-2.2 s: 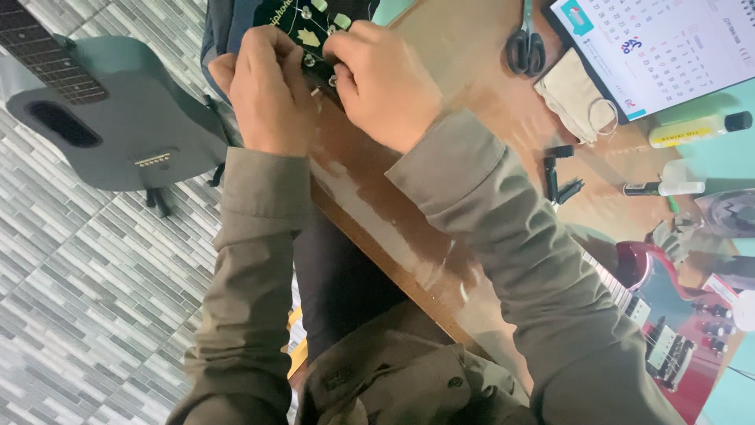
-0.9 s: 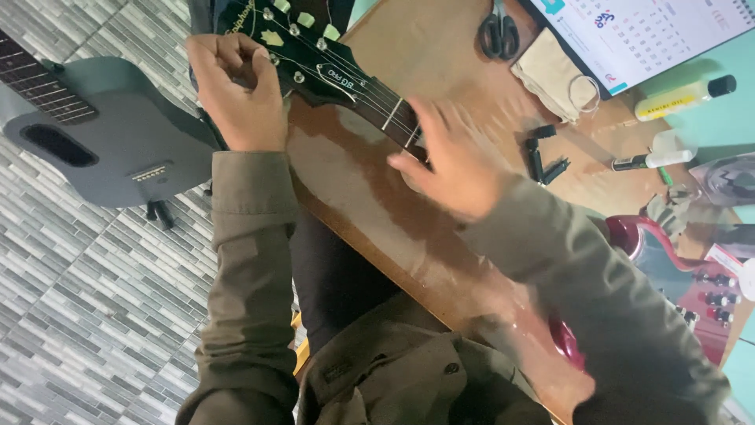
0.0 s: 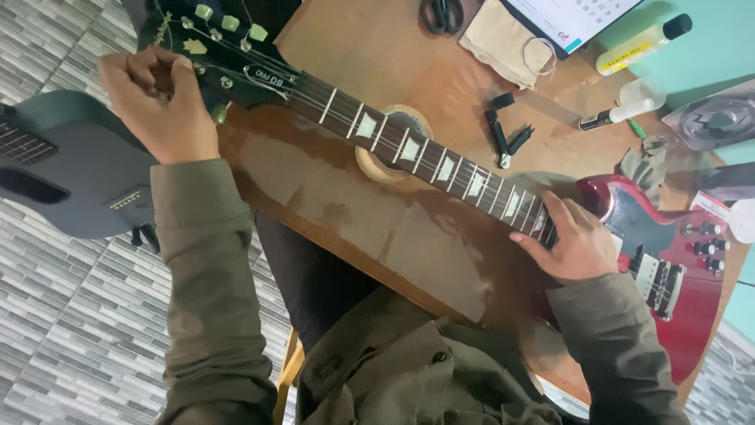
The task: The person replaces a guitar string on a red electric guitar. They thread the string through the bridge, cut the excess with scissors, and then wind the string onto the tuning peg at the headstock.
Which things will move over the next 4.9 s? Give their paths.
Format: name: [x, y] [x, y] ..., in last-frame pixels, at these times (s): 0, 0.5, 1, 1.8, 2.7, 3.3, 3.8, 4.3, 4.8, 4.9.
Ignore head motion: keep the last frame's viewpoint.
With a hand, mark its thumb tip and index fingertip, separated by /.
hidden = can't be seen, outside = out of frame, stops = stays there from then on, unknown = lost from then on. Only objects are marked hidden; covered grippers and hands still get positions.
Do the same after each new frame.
red electric guitar: [517, 207] [500, 234] [495, 234] [584, 260] stops
thin metal guitar string: [348, 130] [339, 136] [332, 142] [310, 132] [193, 78] [180, 74] [171, 75] [175, 63] [168, 63] [167, 63]
left hand: [172, 64]/[150, 90] [167, 59]/[140, 83] [162, 65]/[136, 86] [158, 68]/[124, 90] [152, 70]/[112, 89] [157, 70]/[116, 89] [150, 69]/[115, 92] [161, 65]/[121, 80] [156, 67]/[119, 94] [152, 66]/[124, 94]
right hand: [512, 237]/[541, 194] [497, 266]/[528, 222] [498, 268]/[523, 221] [375, 198]/[402, 124] [214, 97]/[211, 65] [193, 68]/[195, 78] [182, 61]/[189, 76] [184, 54]/[169, 28] [183, 63]/[207, 73] [182, 63]/[208, 80]

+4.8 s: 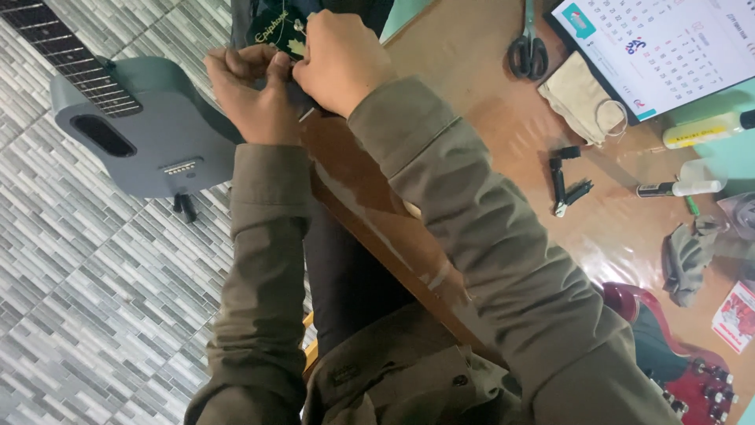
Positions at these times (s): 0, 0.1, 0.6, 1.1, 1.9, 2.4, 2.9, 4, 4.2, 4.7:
black string winder: [563, 182] [563, 182] [563, 182] [563, 182] [551, 126] [275, 83] [279, 71] [248, 81] [242, 94] [253, 119]
thin metal guitar string: [290, 58] [289, 58] [284, 48] [282, 51] [409, 162] hidden hidden [271, 33] stops
left hand: [280, 59]/[245, 77] [277, 58]/[250, 78] [271, 59]/[252, 79] [279, 59]/[250, 83] [297, 86]/[266, 93] [296, 121]/[253, 70] [292, 103]/[249, 64] [263, 109]/[228, 56] [253, 120]/[225, 71] [270, 137]/[235, 94]
right hand: [298, 60]/[318, 73] [297, 59]/[316, 79] [303, 64]/[321, 79] [293, 54]/[300, 59] [531, 128]/[538, 103] [274, 78]/[281, 73] [289, 62]/[291, 43] [282, 56]/[284, 62] [279, 57]/[273, 55] [284, 61]/[279, 56]

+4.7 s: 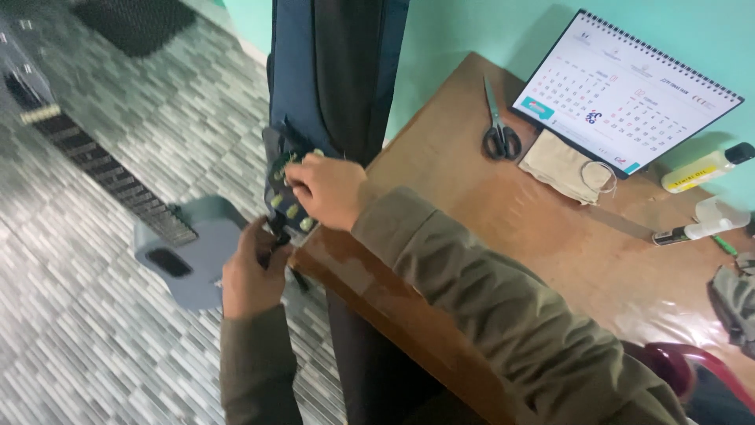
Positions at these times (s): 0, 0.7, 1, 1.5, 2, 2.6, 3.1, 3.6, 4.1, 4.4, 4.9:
black string winder: [274, 235] [276, 233] [277, 236] [271, 233] [284, 219] [288, 218] [283, 228] [275, 213] [289, 226] [272, 210] [288, 227]
left hand: [288, 246]/[260, 218] [289, 244]/[268, 219] [289, 243]/[270, 222] [280, 238]/[273, 224] [280, 223]/[278, 218] [297, 235]/[279, 233] [283, 243]/[278, 231] [265, 218]/[255, 221] [278, 246]/[281, 236] [257, 218]/[254, 215] [282, 251]/[286, 241]

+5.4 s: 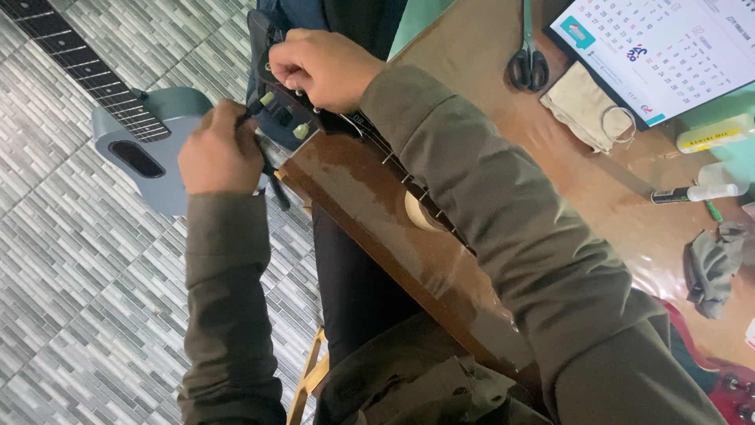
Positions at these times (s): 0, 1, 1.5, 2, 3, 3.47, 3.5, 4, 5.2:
black string winder: [262, 110] [272, 128] [281, 128] [283, 128] [263, 110] [276, 123] [277, 127] [258, 111] [191, 159]
red electric guitar: [462, 242] [468, 243] [467, 242] [460, 236] [480, 252] [478, 250] [478, 249] [476, 250] [543, 291]
thin metal guitar string: [271, 68] [282, 75] [283, 73] [282, 73] [296, 80] [304, 87] [304, 86] [316, 93] [409, 169]
left hand: [249, 123]/[240, 120] [264, 135]/[263, 131] [269, 148]/[272, 145] [271, 152]/[274, 150] [248, 120]/[248, 120] [263, 144]/[267, 134] [265, 146]/[270, 138] [246, 121]/[248, 121] [232, 154]/[210, 159]
right hand: [294, 74]/[294, 84] [296, 78]/[296, 84] [294, 79]/[297, 84] [296, 79]/[297, 86] [305, 74]/[305, 79] [317, 83]/[299, 82] [316, 82]/[298, 83] [308, 58]/[278, 59] [362, 84]/[331, 65]

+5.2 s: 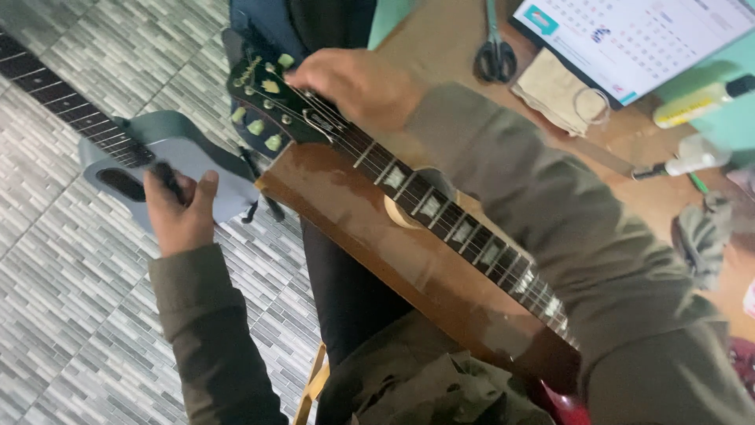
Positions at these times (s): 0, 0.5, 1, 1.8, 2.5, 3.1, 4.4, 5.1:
black string winder: [169, 181] [484, 314] [596, 407] outside [461, 325] [236, 173] [250, 137] [244, 140]
thin metal guitar string: [377, 172] [498, 261] [625, 354] [653, 373] [546, 288] [359, 162] stops
left hand: [209, 172]/[188, 179] [502, 268]/[527, 253] [614, 386]/[651, 380] [654, 414]/outside [467, 311]/[480, 288] [219, 175]/[216, 171] [252, 151]/[234, 145] [238, 146]/[232, 146]
right hand: [319, 94]/[290, 78] [536, 302]/[527, 275] outside outside [567, 356]/[574, 328] [414, 244]/[406, 201] [390, 218]/[376, 177] [391, 216]/[376, 176]

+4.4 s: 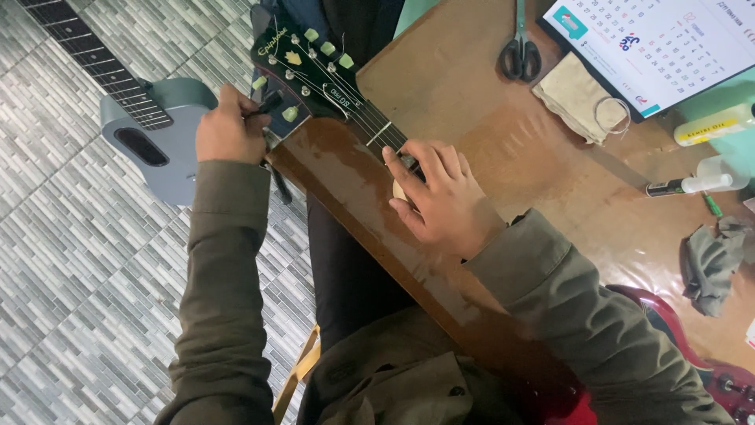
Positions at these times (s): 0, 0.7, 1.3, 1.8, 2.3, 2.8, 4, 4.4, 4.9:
black string winder: [264, 107] [258, 108] [255, 97] [264, 104] [264, 106] [260, 104] [454, 179] [604, 163] [521, 153]
thin metal guitar string: [368, 135] [366, 131] [365, 132] [365, 130] [366, 130] [366, 130] [408, 161] stops
left hand: [265, 122]/[248, 114] [251, 113]/[246, 112] [241, 99]/[236, 105] [264, 127]/[263, 129] [256, 121]/[259, 125] [251, 116]/[256, 121] [437, 180]/[452, 171] [545, 213]/[541, 192] [513, 259]/[518, 213]
right hand: [393, 197]/[384, 154] [394, 195]/[383, 153] [393, 196]/[383, 150] [393, 195]/[383, 150] [392, 195]/[381, 148] [391, 195]/[381, 148] [433, 216]/[438, 153] [607, 134]/[598, 148] [517, 161]/[529, 149]

